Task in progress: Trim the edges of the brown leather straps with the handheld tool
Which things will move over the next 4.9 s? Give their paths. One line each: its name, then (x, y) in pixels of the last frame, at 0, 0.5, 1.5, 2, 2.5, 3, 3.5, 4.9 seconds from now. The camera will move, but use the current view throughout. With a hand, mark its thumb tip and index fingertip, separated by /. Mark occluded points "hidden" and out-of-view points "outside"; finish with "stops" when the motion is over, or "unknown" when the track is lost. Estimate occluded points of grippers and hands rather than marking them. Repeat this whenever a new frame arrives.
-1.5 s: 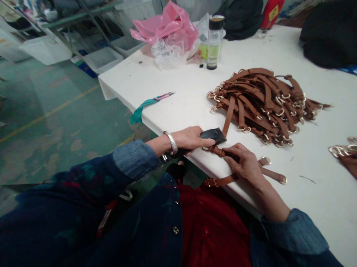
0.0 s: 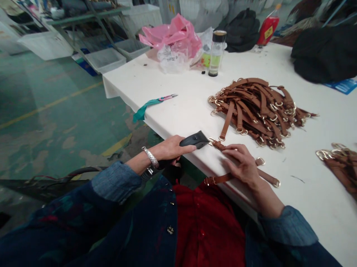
black handheld trimmer: (188, 142) (187, 143) (186, 144) (183, 153) (184, 154) (192, 153) (194, 149) (200, 143)
brown leather strap with gold buckle: (230, 176) (235, 177) (239, 171) (240, 176) (240, 172) (244, 170) stops
left hand: (197, 149)/(187, 154) (196, 150)/(188, 154) (195, 151)/(187, 154) (191, 161)/(182, 165) (191, 163)/(182, 165) (201, 162)/(191, 165) (203, 156)/(192, 163) (205, 153)/(191, 151)
right hand: (225, 161)/(222, 154) (225, 183)/(226, 183) (235, 175)/(226, 165) (220, 170)/(219, 161) (219, 161)/(218, 155) (223, 158)/(219, 154) (217, 156)/(217, 158) (220, 151)/(218, 153)

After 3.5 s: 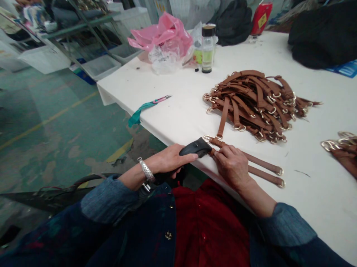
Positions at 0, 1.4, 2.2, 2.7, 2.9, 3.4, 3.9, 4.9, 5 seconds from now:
black handheld trimmer: (189, 150) (195, 144) (198, 146) (199, 146) (195, 145) (188, 145) (187, 144) (189, 136) (189, 137)
left hand: (199, 157)/(188, 164) (201, 154)/(187, 152) (206, 156)/(192, 154) (205, 156)/(191, 154) (202, 154)/(189, 154) (197, 153)/(184, 153) (194, 153)/(182, 152) (197, 143)/(183, 145) (197, 144)/(184, 145)
right hand: (215, 156)/(216, 157) (217, 150)/(217, 152) (224, 159)/(221, 155) (224, 160)/(223, 154) (224, 160)/(225, 152) (223, 161)/(223, 153) (220, 155)/(219, 153) (220, 139)/(219, 142) (217, 142)/(216, 142)

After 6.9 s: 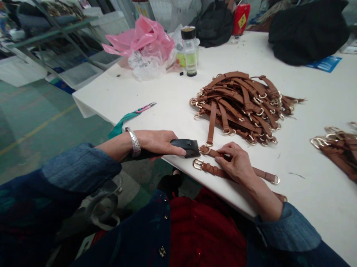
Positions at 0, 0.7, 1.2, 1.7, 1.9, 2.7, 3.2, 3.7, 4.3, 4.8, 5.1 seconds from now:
black handheld trimmer: (177, 147) (170, 155) (176, 159) (172, 151) (169, 152) (176, 150) (182, 146) (185, 144) (177, 138) (197, 148) (185, 147)
brown leather strap with gold buckle: (240, 163) (236, 163) (236, 158) (235, 162) (233, 162) (229, 165) (231, 164) stops
left hand: (187, 155)/(171, 157) (179, 165)/(168, 167) (186, 171)/(174, 172) (182, 160)/(169, 163) (178, 162)/(168, 164) (187, 157)/(172, 161) (194, 155)/(178, 154) (197, 153)/(177, 153) (187, 147)/(171, 147) (205, 156)/(187, 156) (197, 155)/(179, 155)
right hand: (218, 157)/(215, 153) (211, 156)/(205, 149) (210, 154)/(199, 152) (208, 155)/(198, 150) (203, 153)/(195, 150) (213, 159)/(210, 157) (215, 159)/(210, 156) (217, 160)/(211, 153) (220, 160)/(213, 144) stops

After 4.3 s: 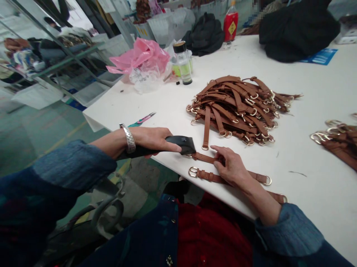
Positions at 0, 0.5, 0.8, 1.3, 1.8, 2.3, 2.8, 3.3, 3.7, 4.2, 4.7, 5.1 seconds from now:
black handheld trimmer: (173, 144) (193, 153) (181, 152) (181, 146) (221, 169) (225, 169) (224, 170) (223, 169) (231, 162) (234, 185) (244, 189) (249, 190)
brown leather strap with gold buckle: (229, 166) (230, 167) (229, 166) (223, 165) (221, 164) (217, 161) stops
left hand: (182, 152)/(169, 153) (200, 160)/(184, 160) (192, 159)/(176, 160) (190, 155)/(175, 160) (233, 184)/(218, 177) (240, 183)/(224, 177) (238, 183)/(223, 177) (235, 181)/(219, 177) (243, 172)/(225, 171) (249, 206)/(230, 194) (259, 208)/(236, 200) (261, 209)/(238, 202)
right hand: (218, 162)/(210, 148) (218, 162)/(210, 147) (218, 162)/(210, 147) (212, 156)/(207, 144) (259, 180)/(254, 174) (258, 175)/(251, 172) (258, 174)/(252, 172) (259, 174)/(253, 171) (267, 176)/(260, 168) (277, 196)/(271, 190) (273, 199)/(270, 191) (273, 199)/(270, 194)

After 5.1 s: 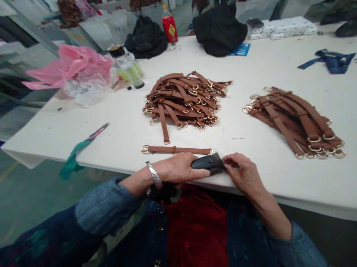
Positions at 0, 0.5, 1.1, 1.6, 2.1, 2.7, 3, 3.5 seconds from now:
black handheld trimmer: (201, 164) (200, 165) (181, 170) (195, 178) (196, 177) (203, 176) (192, 181) (199, 182)
brown leather strap with gold buckle: (187, 166) (187, 167) (191, 174) (193, 177) (191, 179) (189, 181) (188, 182) hidden
left hand: (208, 174)/(196, 177) (210, 176)/(198, 176) (190, 181)/(181, 183) (205, 188)/(192, 188) (205, 187)/(191, 187) (211, 189)/(196, 186) (203, 192)/(190, 190) (205, 196)/(195, 190)
right hand: (225, 165)/(223, 163) (225, 165)/(220, 163) (222, 172)/(221, 174) (228, 178)/(223, 180) (226, 177)/(221, 174) (228, 170)/(222, 169) (228, 170)/(221, 170) (225, 174)/(221, 171)

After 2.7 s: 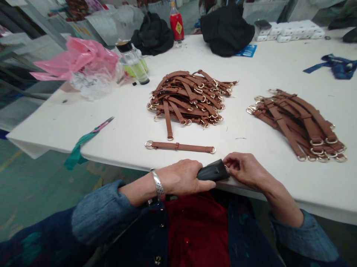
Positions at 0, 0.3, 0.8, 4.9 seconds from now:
black handheld trimmer: (206, 173) (195, 177) (201, 178) hidden
left hand: (214, 185)/(199, 182) (206, 188)/(192, 185) (207, 192)/(197, 186) unknown
right hand: (230, 169)/(224, 167) (230, 169)/(223, 168) (227, 172)/(223, 170) (291, 116)/(298, 106)

